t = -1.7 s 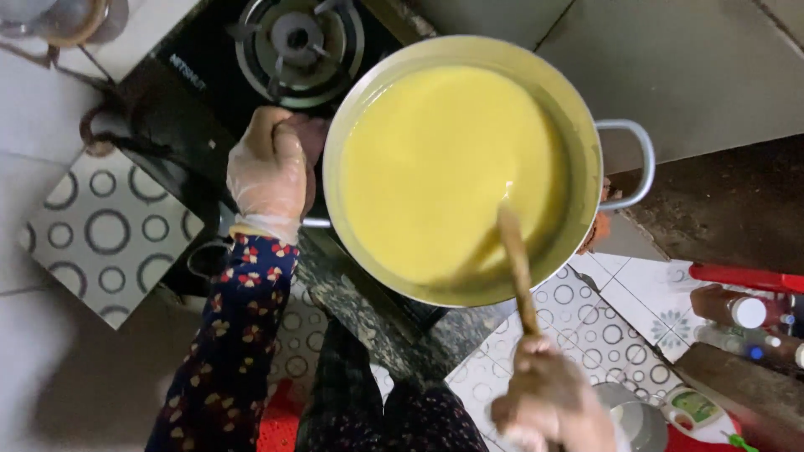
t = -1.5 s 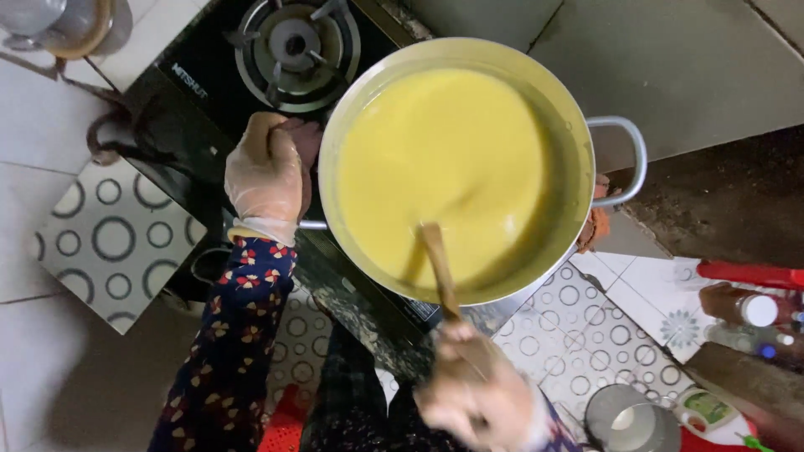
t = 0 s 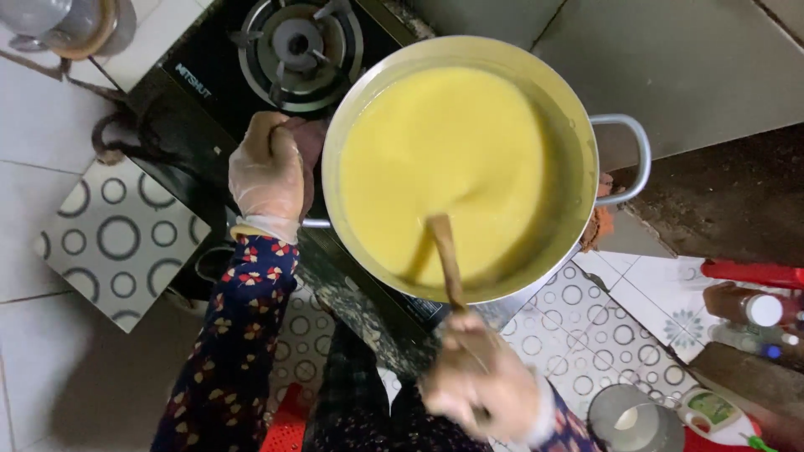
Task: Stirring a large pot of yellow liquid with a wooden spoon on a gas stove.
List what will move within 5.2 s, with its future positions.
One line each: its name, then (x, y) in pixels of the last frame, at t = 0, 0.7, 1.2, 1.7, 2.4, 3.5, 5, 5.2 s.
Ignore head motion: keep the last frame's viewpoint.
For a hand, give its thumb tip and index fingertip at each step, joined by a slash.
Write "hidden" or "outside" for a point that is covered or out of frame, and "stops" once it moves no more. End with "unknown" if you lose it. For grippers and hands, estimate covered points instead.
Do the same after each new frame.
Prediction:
wooden spoon: (450, 266) (486, 240) (488, 250) (449, 244) (449, 279) (446, 276) (461, 274) (382, 278)
left hand: (277, 129)/(289, 124) (272, 132)/(282, 127) (274, 136)/(283, 124) (282, 134)/(290, 120) (291, 133)/(303, 119) stops
right hand: (431, 389)/(441, 402) (446, 345)/(449, 358) (448, 353)/(450, 369) (404, 343)/(398, 362) (396, 376)/(382, 399) (388, 373)/(382, 392) (413, 362)/(405, 377) (336, 380)/(337, 393)

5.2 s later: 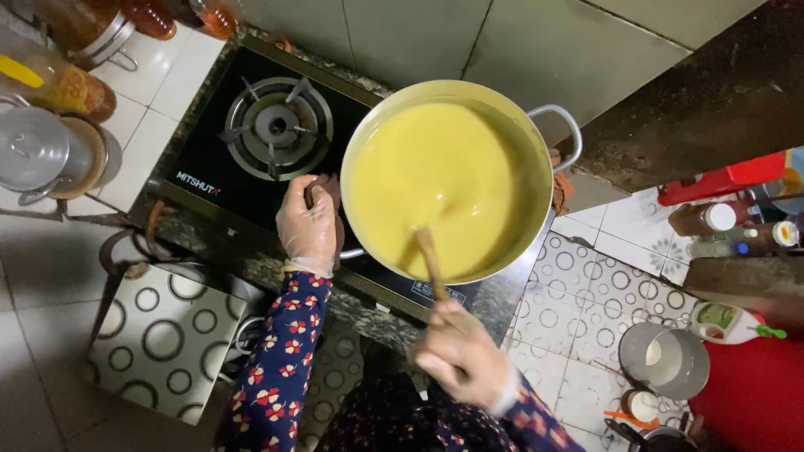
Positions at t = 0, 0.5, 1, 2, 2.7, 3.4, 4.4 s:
wooden spoon: (432, 267) (448, 280) (449, 277) (461, 272) (461, 230) (492, 251) (487, 249)
right hand: (429, 347)/(428, 366) (439, 364)/(438, 386) (401, 364)/(414, 371) (420, 356)/(417, 370) (425, 293)/(421, 311) (464, 327)/(457, 350) (455, 330)/(455, 346)

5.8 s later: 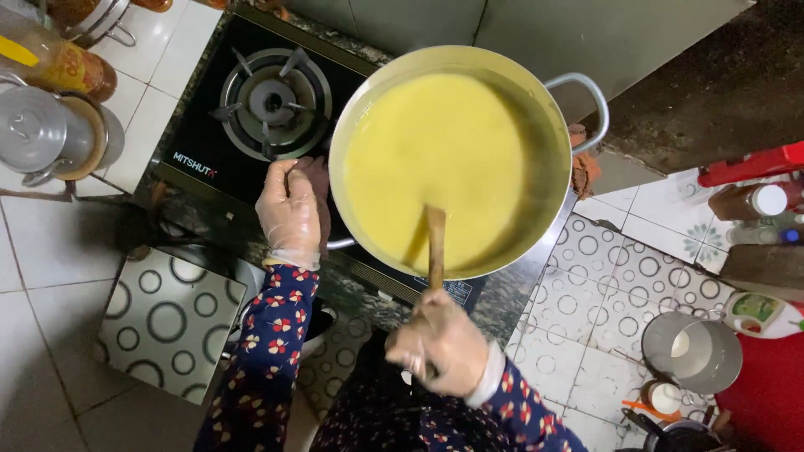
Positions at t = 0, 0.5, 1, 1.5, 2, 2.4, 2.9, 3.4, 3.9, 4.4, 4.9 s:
wooden spoon: (436, 254) (438, 257) (428, 256) (445, 256) (454, 252) (468, 243) (461, 243) (473, 230) (466, 225) (462, 225) (460, 238)
right hand: (394, 343)/(397, 360) (383, 363)/(401, 371) (398, 364)/(404, 376) (405, 362)/(416, 375) (404, 358)/(420, 371) (413, 341)/(434, 353) (410, 338)/(424, 351) (438, 315)/(439, 338) (414, 316)/(424, 326) (408, 318)/(425, 327) (402, 335)/(421, 343)

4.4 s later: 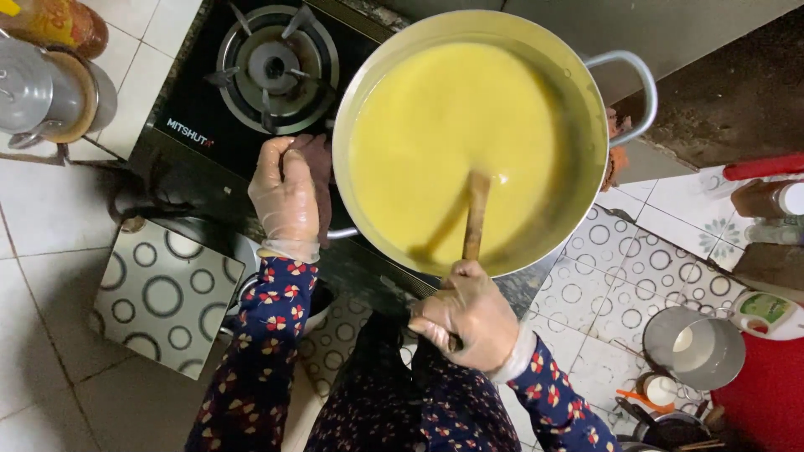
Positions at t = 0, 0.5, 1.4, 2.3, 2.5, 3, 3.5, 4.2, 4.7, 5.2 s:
wooden spoon: (475, 223) (471, 236) (456, 240) (450, 243) (440, 223) (447, 216) (434, 218) (499, 224) (500, 231) (485, 242)
right hand: (409, 323)/(427, 331) (401, 342)/(421, 347) (393, 357)/(414, 361) (398, 370)/(405, 383) (403, 334)/(406, 341) (408, 321)/(403, 335) (401, 315)/(394, 335) (438, 328)/(448, 343) (432, 340)/(441, 357) (412, 358)/(430, 369)

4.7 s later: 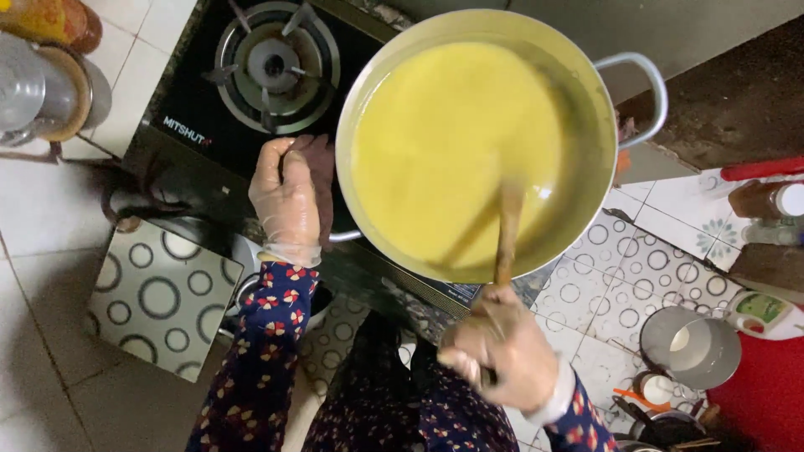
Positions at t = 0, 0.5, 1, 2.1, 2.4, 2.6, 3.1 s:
wooden spoon: (507, 236) (492, 247) (482, 247) (459, 248) (481, 251) (448, 248) (457, 250)
right hand: (440, 347)/(448, 364) (418, 365)/(436, 376) (412, 363)/(430, 373) (404, 375)/(416, 390) (416, 378)/(431, 392) (401, 381)/(411, 384) (394, 379)/(413, 384)

